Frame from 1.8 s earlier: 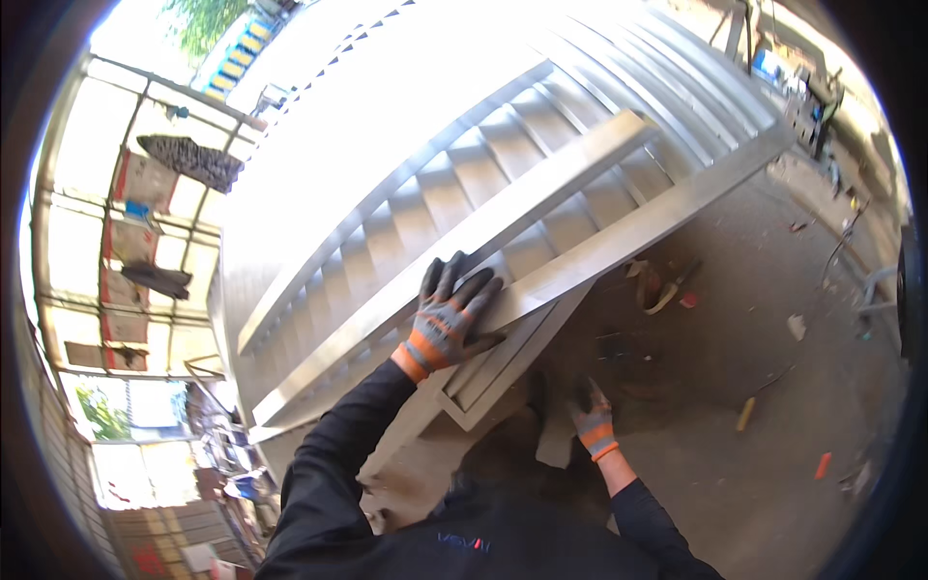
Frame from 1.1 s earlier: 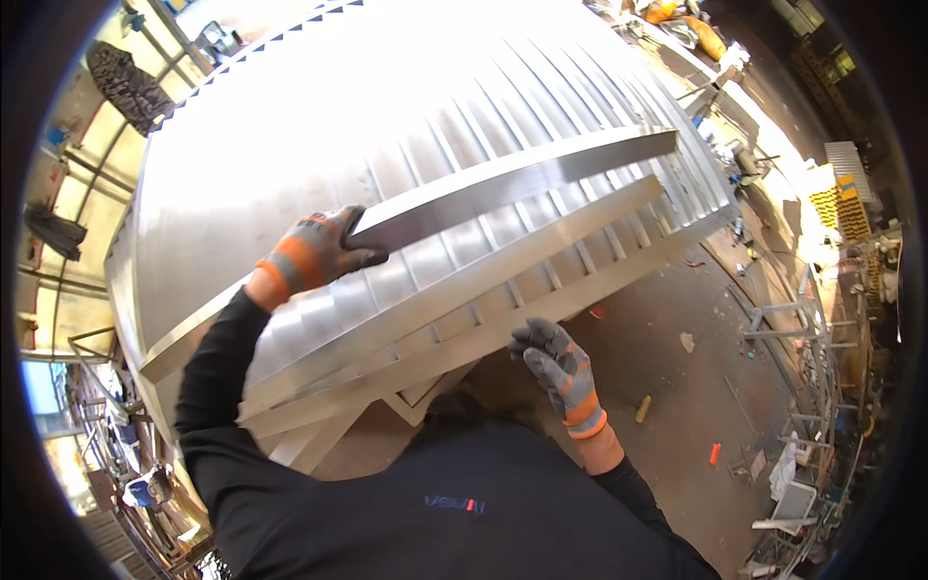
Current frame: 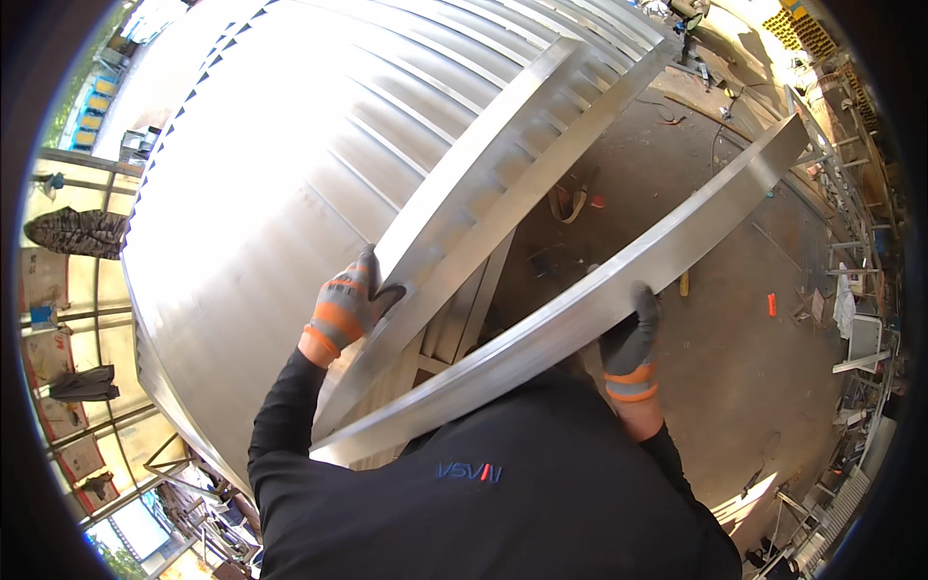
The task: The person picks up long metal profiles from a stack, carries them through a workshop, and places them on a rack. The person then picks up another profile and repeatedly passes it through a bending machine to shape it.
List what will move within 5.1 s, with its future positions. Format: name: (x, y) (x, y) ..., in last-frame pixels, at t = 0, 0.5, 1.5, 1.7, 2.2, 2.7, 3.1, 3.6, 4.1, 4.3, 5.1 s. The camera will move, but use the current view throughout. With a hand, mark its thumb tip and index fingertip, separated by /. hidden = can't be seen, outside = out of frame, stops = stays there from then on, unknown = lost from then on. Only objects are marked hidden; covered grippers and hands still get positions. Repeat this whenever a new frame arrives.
long rectangular metal tube: (587, 307) (717, 426) (823, 462) (830, 461) (842, 469) (866, 449) (864, 454) (865, 462) (871, 450) (873, 446) hidden
long rectangular metal tube: (413, 232) (623, 332) (795, 451) (805, 453) (833, 457) (850, 437) (852, 436) (860, 444) (864, 430) (863, 432) (870, 437)
left hand: (399, 298)/(366, 252) (658, 414)/(654, 389) (820, 446)/(814, 442) (825, 452)/(827, 444) (844, 460)/(855, 458) (863, 437)/(863, 436) (868, 434)/(866, 435) (871, 448)/(870, 449) (877, 430)/(871, 435) (879, 426)/(874, 430) unknown
right hand: (648, 286)/(624, 260) (713, 423)/(718, 400) (813, 464)/(810, 457) (819, 460)/(820, 456) (840, 457)/(842, 454) (860, 449)/(860, 449) (863, 449)/(862, 447) (865, 458)/(865, 457) (866, 452)/(869, 446) (870, 446)/(869, 443) (872, 457)/(872, 454)

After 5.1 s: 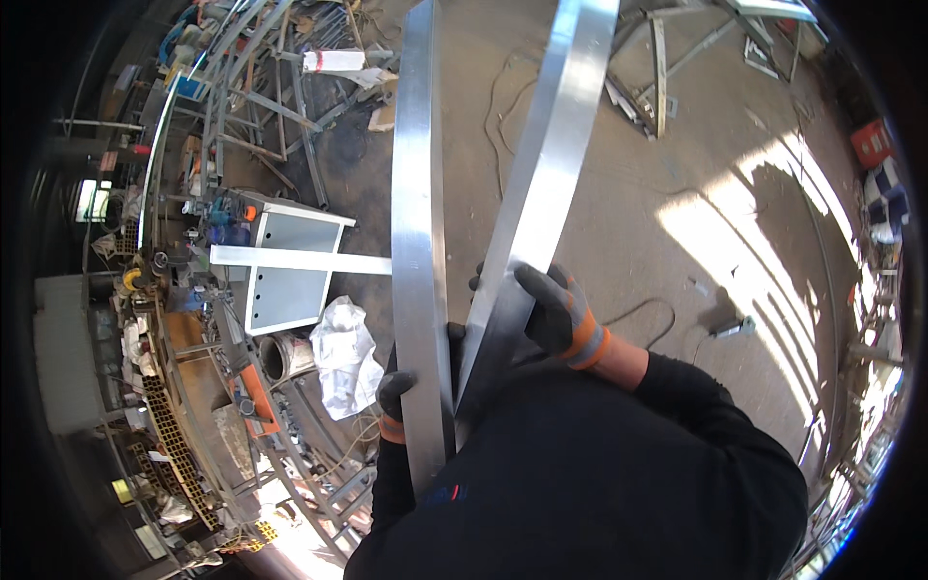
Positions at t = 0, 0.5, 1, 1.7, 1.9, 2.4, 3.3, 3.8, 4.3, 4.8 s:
long rectangular metal tube: (525, 246) (513, 53) outside outside outside outside outside outside outside (304, 4)
long rectangular metal tube: (418, 246) (331, 40) outside outside outside outside outside outside outside outside
left hand: (397, 373)/(427, 325) (312, 97)/(342, 77) outside outside outside outside outside outside outside outside
right hand: (523, 281)/(493, 266) (405, 40)/(398, 35) outside outside outside outside outside outside outside outside

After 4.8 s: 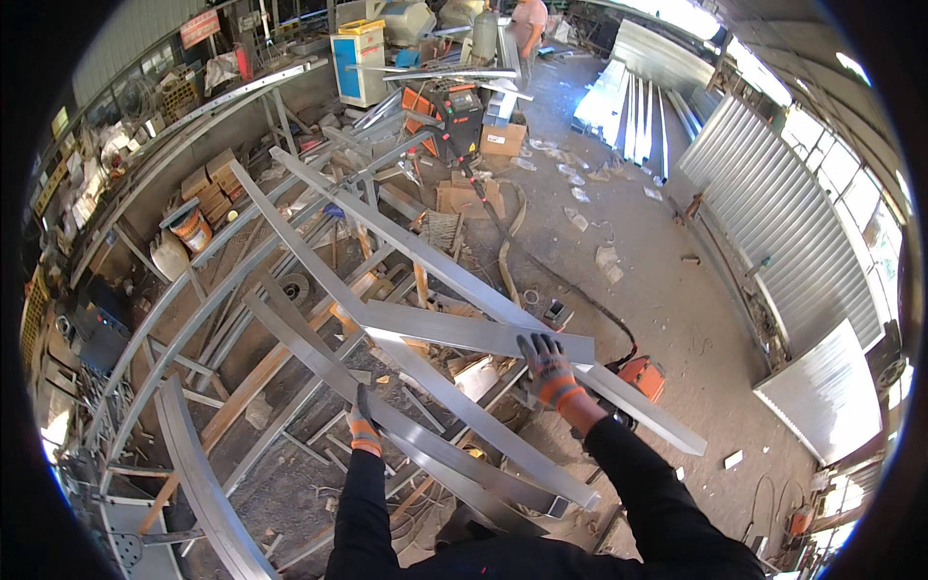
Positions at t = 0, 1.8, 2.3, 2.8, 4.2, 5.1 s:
long rectangular metal tube: (384, 428) (756, 501) hidden hidden hidden hidden
short rectangular metal tube: (478, 332) (745, 526) (796, 447) (811, 394) (754, 199) (690, 121)
right hand: (525, 381)/(523, 338) outside/(719, 578) (770, 501)/(778, 496) (797, 435)/(802, 432) (775, 234)/(772, 235) (707, 122)/(707, 120)

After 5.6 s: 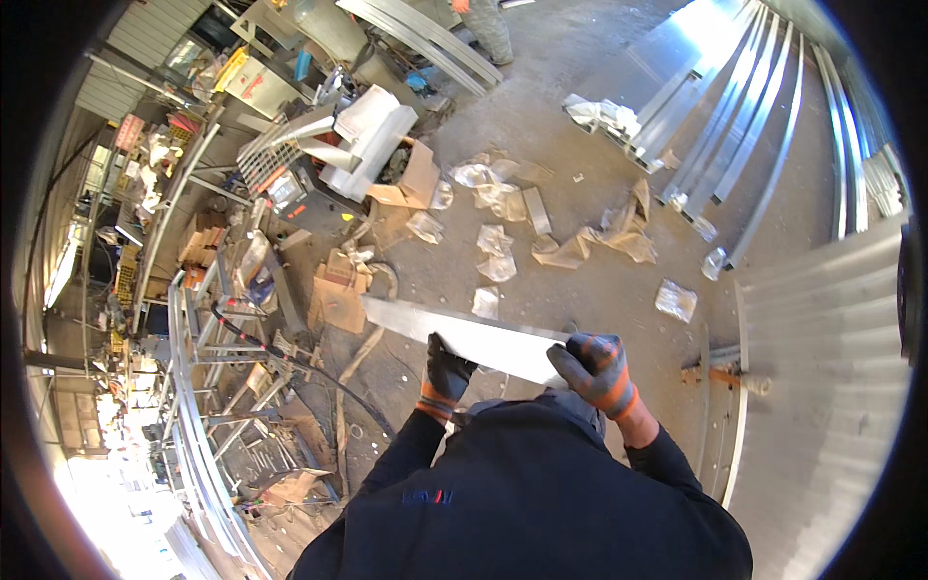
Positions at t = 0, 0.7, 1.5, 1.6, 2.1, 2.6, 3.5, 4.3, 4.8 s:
short rectangular metal tube: (467, 341) (363, 163) (300, 73) (294, 83) (280, 121) (277, 125) (277, 125) (277, 125) hidden
left hand: (428, 333)/(456, 326) (348, 175)/(362, 182) (323, 165)/(327, 166) (322, 172)/(328, 175) (362, 156)/(366, 170) (360, 154)/(365, 167) (371, 255)/(380, 260) (364, 269)/(373, 273) (365, 285)/(370, 290)
right hand: (547, 358)/(563, 366) (455, 139)/(457, 147) (335, 67)/(337, 73) (327, 74)/(327, 77) (298, 109)/(301, 114) (327, 95)/(327, 97) (442, 144)/(444, 145) (360, 198)/(362, 199) (328, 239)/(328, 239)

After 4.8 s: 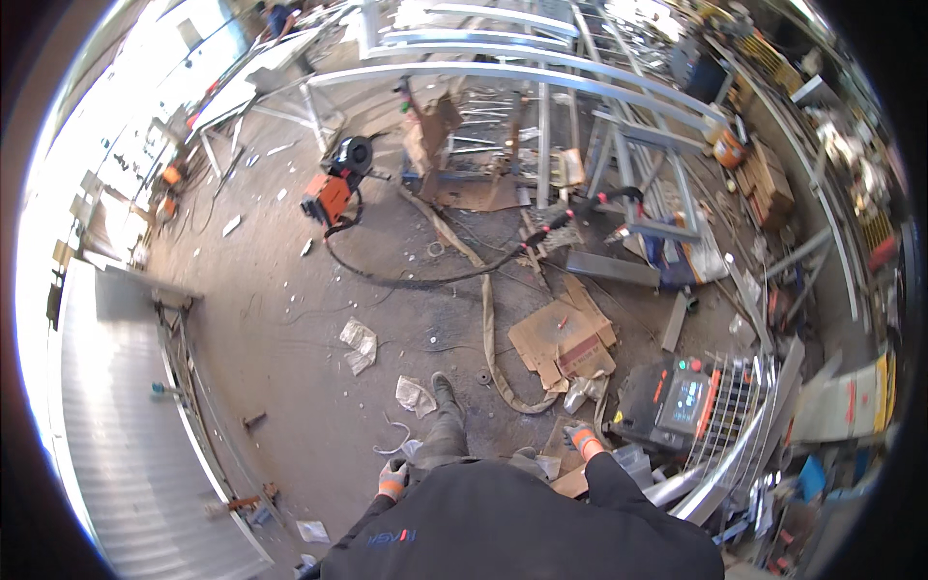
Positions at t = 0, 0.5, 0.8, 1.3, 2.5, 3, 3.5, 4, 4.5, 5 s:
long rectangular metal tube: (471, 41) (471, 41) (471, 41) (471, 41) (471, 41) (471, 41) (472, 41) (492, 26) (492, 20) (498, 16)
left hand: (408, 462)/(406, 460) (370, 348)/(371, 354) (355, 321)/(357, 329) (328, 289)/(329, 292) (365, 72)/(368, 74) (412, 52)/(411, 56) (426, 63)/(419, 65) (425, 62)/(419, 64) (425, 65)/(418, 67) (420, 71)/(412, 79)
right hand: (561, 428)/(561, 428) (501, 367)/(504, 366) (470, 316)/(473, 320) (433, 260)/(438, 260) (416, 133)/(427, 136) (432, 61)/(441, 60) (486, 37)/(483, 30) (496, 26)/(497, 22) (508, 21)/(508, 18) (503, 18)/(505, 15)

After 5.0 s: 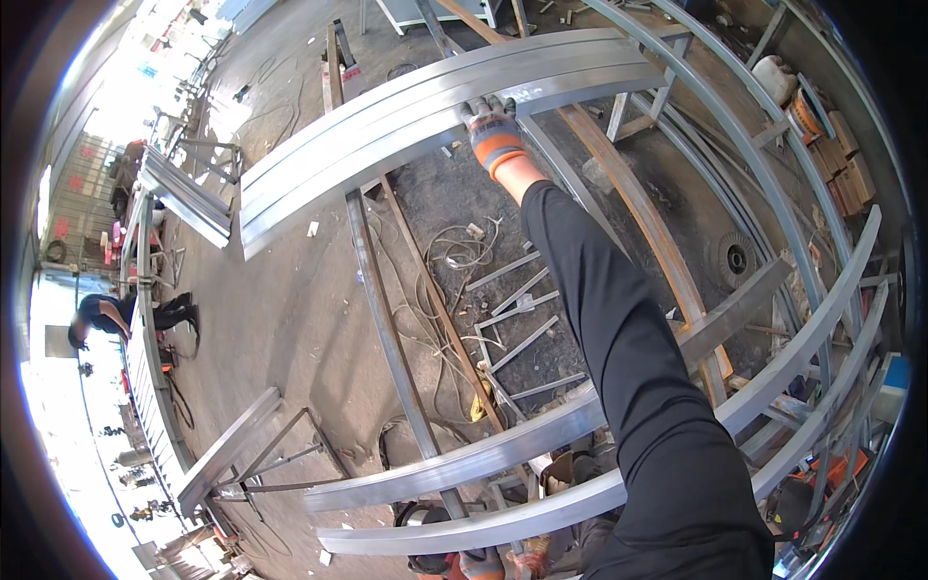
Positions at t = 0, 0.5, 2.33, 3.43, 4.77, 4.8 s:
long rectangular metal tube: (573, 418) (573, 418) outside outside hidden hidden
left hand: (493, 543)/(482, 544) (492, 544)/(480, 542) (500, 571)/(498, 553) unknown

